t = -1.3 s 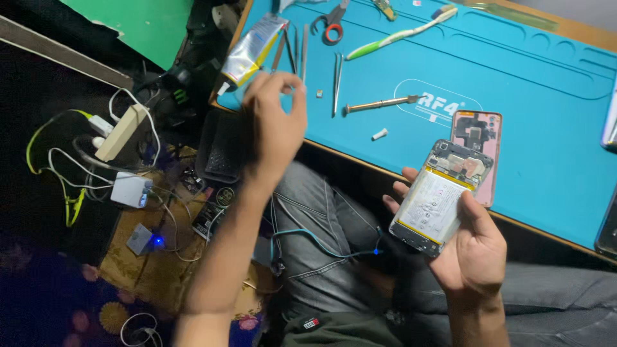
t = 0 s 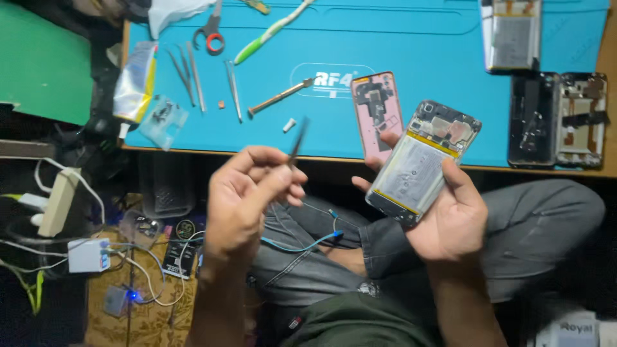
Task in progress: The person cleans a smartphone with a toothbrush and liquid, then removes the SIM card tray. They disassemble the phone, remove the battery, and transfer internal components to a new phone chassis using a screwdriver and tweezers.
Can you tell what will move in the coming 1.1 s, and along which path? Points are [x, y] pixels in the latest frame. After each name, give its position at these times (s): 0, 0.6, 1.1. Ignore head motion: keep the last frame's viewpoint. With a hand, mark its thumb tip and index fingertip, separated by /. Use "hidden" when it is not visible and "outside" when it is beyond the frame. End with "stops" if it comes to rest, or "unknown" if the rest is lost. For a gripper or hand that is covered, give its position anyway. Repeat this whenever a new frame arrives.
opened smartphone with exposed battery: [424, 164] [485, 186] [491, 209]
thin flat metal pry tool: [298, 145] [393, 210] [404, 207]
left hand: [289, 171]/[288, 163] [384, 223]/[385, 229] [397, 221]/[394, 232]
right hand: [445, 159]/[399, 134] [510, 209]/[480, 156] [500, 234]/[466, 174]

